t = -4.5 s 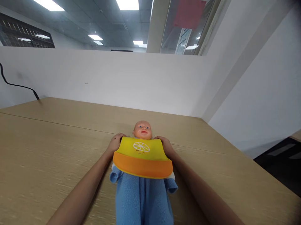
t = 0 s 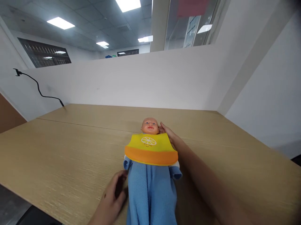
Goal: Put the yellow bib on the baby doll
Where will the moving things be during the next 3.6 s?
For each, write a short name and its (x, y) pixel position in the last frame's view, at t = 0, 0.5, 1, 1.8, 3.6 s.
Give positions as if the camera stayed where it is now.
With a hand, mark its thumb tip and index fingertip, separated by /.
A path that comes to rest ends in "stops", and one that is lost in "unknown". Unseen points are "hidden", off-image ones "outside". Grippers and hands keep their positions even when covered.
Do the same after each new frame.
left hand: (125, 188)/(127, 173) (126, 182)/(126, 167) unknown
right hand: (160, 123)/(152, 130) (159, 123)/(149, 130) (157, 125)/(153, 131) (160, 132)/(162, 138) (174, 155)/(168, 146)

